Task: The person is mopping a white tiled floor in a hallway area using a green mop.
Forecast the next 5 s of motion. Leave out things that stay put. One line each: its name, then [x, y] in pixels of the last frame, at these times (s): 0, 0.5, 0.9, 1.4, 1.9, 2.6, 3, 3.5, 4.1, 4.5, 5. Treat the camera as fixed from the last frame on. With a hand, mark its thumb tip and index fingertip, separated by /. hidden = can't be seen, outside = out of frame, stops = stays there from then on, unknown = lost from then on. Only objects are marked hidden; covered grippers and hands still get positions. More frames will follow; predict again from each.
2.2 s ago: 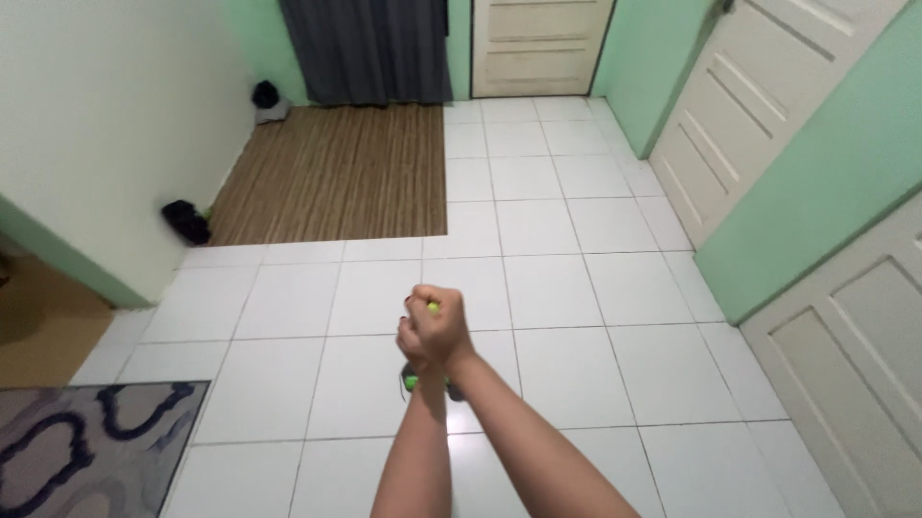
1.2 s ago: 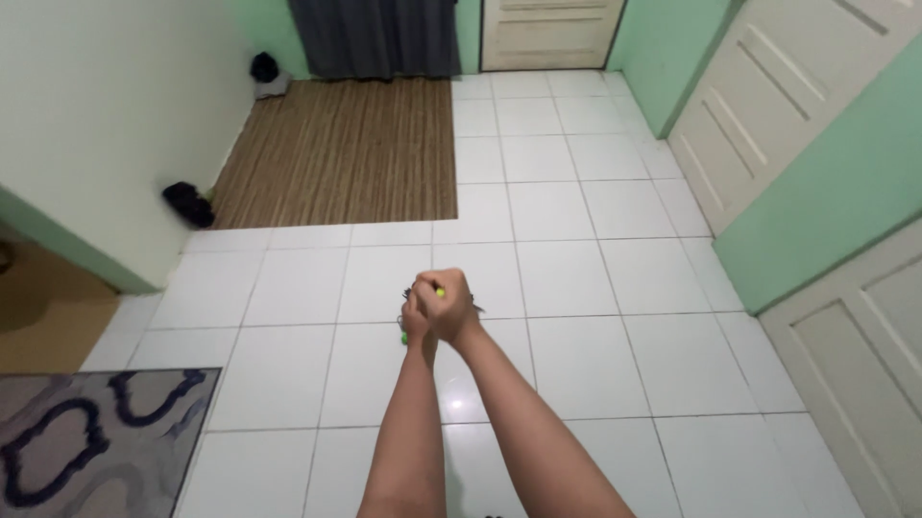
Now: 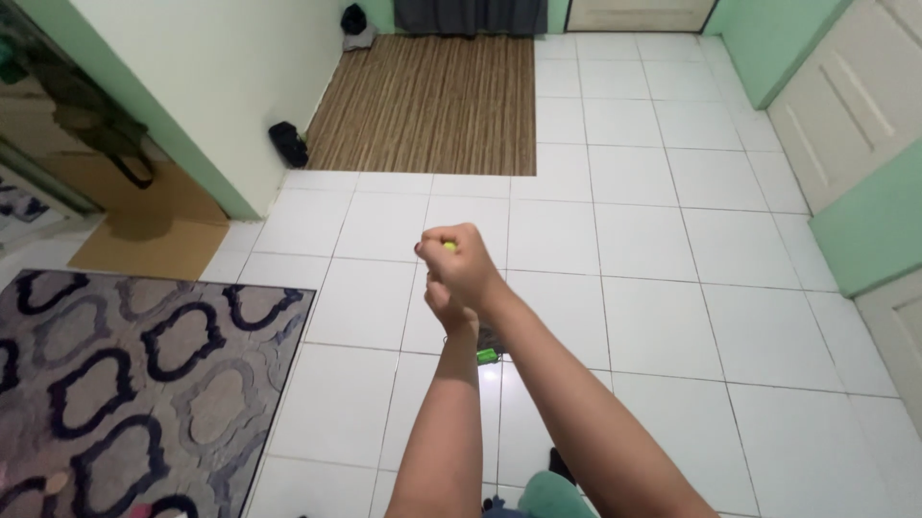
green mop with gray strings: [486, 350] [446, 232] [432, 202] [403, 267] [355, 360] [326, 275] [318, 190] [316, 189] [274, 302] [273, 328] [250, 269]
left hand: [446, 262]/[452, 258] [418, 243]/[430, 245] [427, 218]/[433, 239] [442, 229]/[436, 235] [371, 271]/[401, 288] [327, 237]/[341, 245] [324, 226]/[346, 234] [325, 212]/[330, 223] [292, 231]/[320, 250] [286, 252]/[299, 253] [253, 231]/[276, 235]
right hand: [421, 246]/[444, 270] [406, 234]/[408, 241] [424, 211]/[432, 221] [424, 196]/[430, 218] [369, 236]/[386, 254] [295, 195]/[310, 211] [303, 200]/[313, 209] [292, 186]/[297, 196] [277, 185]/[283, 207] [259, 201]/[273, 218] [203, 174]/[217, 188]

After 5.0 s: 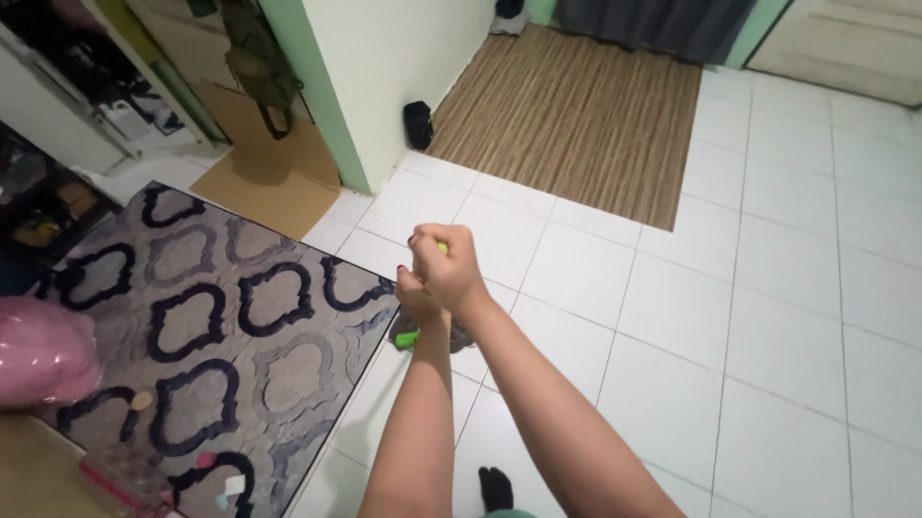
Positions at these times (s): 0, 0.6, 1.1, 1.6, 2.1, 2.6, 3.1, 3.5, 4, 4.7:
green mop with gray strings: [408, 335] [433, 271] [447, 378] [446, 503] [433, 495] [414, 407] [414, 386] [424, 459] outside outside
left hand: [405, 266]/[427, 276] [428, 261]/[427, 264] [434, 304]/[425, 301] [417, 381]/[426, 370] [433, 381]/[427, 375] [414, 373]/[410, 368] [424, 371]/[432, 389] [444, 394]/[451, 402] [437, 472]/[480, 491] outside
right hand: [416, 245]/[425, 265] [414, 255]/[428, 276] [418, 325]/[428, 360] [398, 473]/[417, 495] [393, 471]/[407, 497] [383, 457]/[395, 484] [444, 462]/[445, 466] [485, 508]/outside outside outside

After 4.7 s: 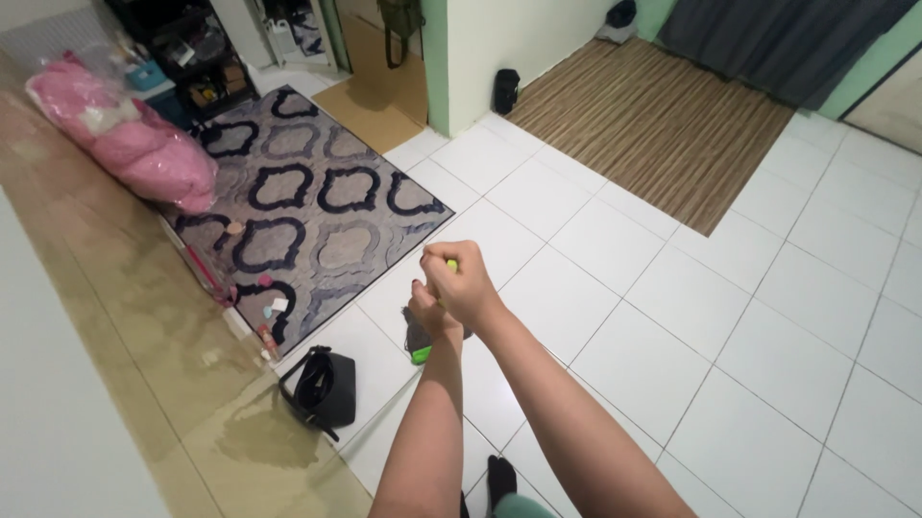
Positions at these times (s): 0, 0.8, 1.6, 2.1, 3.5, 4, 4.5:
green mop with gray strings: [421, 348] [413, 270] [417, 239] [405, 324] [426, 302] [378, 296] [378, 313]
left hand: [419, 278]/[443, 283] [419, 228]/[432, 245] [418, 256]/[422, 266] [431, 274]/[426, 273] [371, 321]/[383, 337] [386, 308]/[388, 325] [389, 319]/[388, 326]
right hand: [429, 267]/[439, 283] [432, 195]/[438, 212] [425, 245]/[431, 251] [426, 271]/[438, 294] [407, 331]/[418, 347] [395, 326]/[405, 328] [391, 337]/[408, 344]

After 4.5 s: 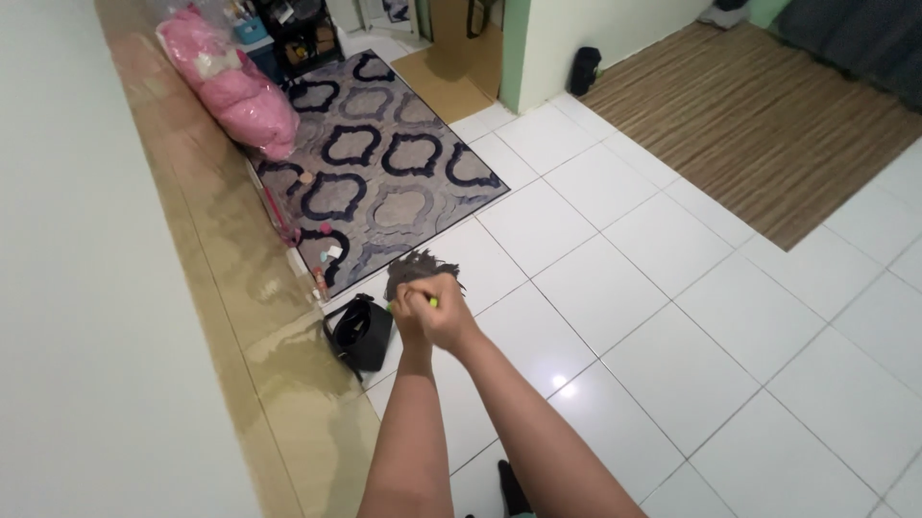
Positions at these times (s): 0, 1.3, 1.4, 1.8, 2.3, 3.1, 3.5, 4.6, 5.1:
green mop with gray strings: [411, 276] [398, 425] [393, 427] [411, 397] [426, 317] [411, 318] [388, 412] [436, 402] [465, 337]
left hand: [423, 286]/[421, 292] [396, 330]/[430, 349] [407, 332]/[414, 343] [415, 312]/[426, 328] [422, 307]/[418, 305] [423, 318]/[425, 331] [433, 360]/[434, 358] [425, 380]/[431, 397] [448, 335]/[450, 355]
right hand: [414, 297]/[428, 307] [391, 337]/[402, 365] [380, 344]/[390, 370] [413, 320]/[420, 340] [395, 312]/[408, 335] [398, 352]/[403, 360] [390, 410]/[397, 438] [402, 479]/[413, 489] [452, 397]/[458, 404]

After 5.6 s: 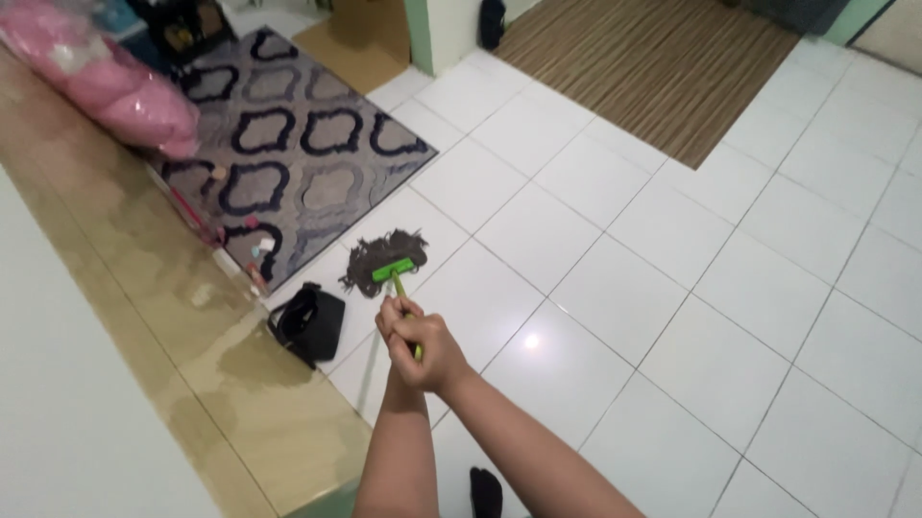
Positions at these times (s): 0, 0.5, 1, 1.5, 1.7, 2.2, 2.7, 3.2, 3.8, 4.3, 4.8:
green mop with gray strings: [393, 270] [419, 307] [397, 368] [417, 336] [429, 336] [468, 244] [476, 166] [455, 184] [455, 285] [473, 310] [479, 250]
left hand: [400, 304]/[411, 307] [392, 313]/[403, 326] [378, 349]/[389, 355] [392, 335]/[402, 338] [397, 336]/[411, 346] [453, 280]/[458, 274] [461, 227]/[464, 221] [439, 218]/[449, 227] [497, 242]/[490, 247] [486, 254]/[500, 270] [485, 238]/[496, 256]
right hand: [397, 335]/[387, 334] [404, 338]/[411, 358] [399, 387]/[413, 411] [364, 395]/[391, 424] [378, 388]/[401, 410] [446, 287]/[436, 268] [458, 239]/[457, 242] [451, 209]/[439, 201] [491, 217]/[497, 240] [492, 259]/[521, 279] [508, 214]/[534, 243]

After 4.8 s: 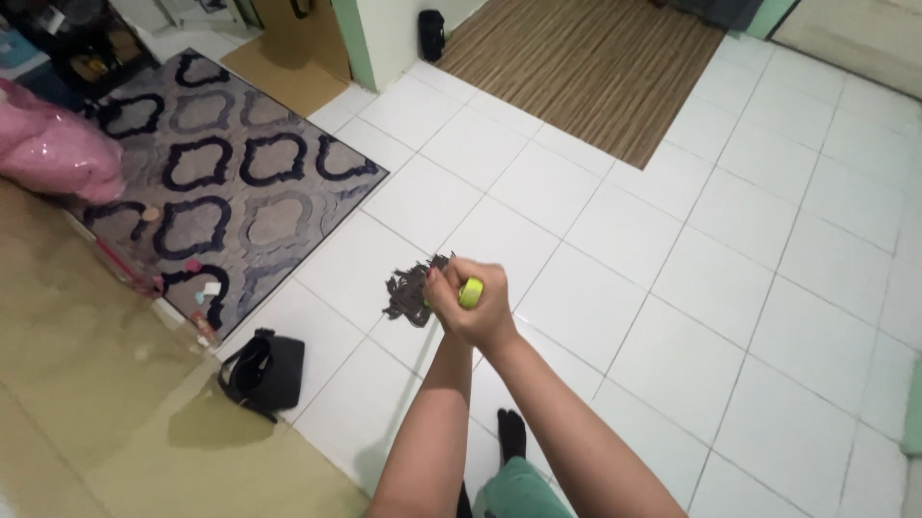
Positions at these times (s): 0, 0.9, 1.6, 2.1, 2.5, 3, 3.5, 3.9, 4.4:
green mop with gray strings: [418, 298] [463, 168] [459, 239] [486, 257] [504, 272] [545, 199] [556, 133] [556, 169] [581, 228]
left hand: [431, 276]/[444, 293] [465, 200]/[470, 216] [479, 245]/[483, 253] [496, 262]/[491, 261] [466, 246]/[489, 276] [497, 232]/[501, 247] [528, 170]/[531, 184] [534, 199]/[535, 215] [558, 227]/[566, 231]
right hand: [431, 272]/[461, 301] [467, 205]/[483, 220] [482, 227]/[500, 259] [476, 233]/[493, 271] [491, 243]/[506, 275] [511, 236]/[530, 250] [551, 165]/[565, 173] [571, 181]/[578, 188] [598, 198]/[612, 229]

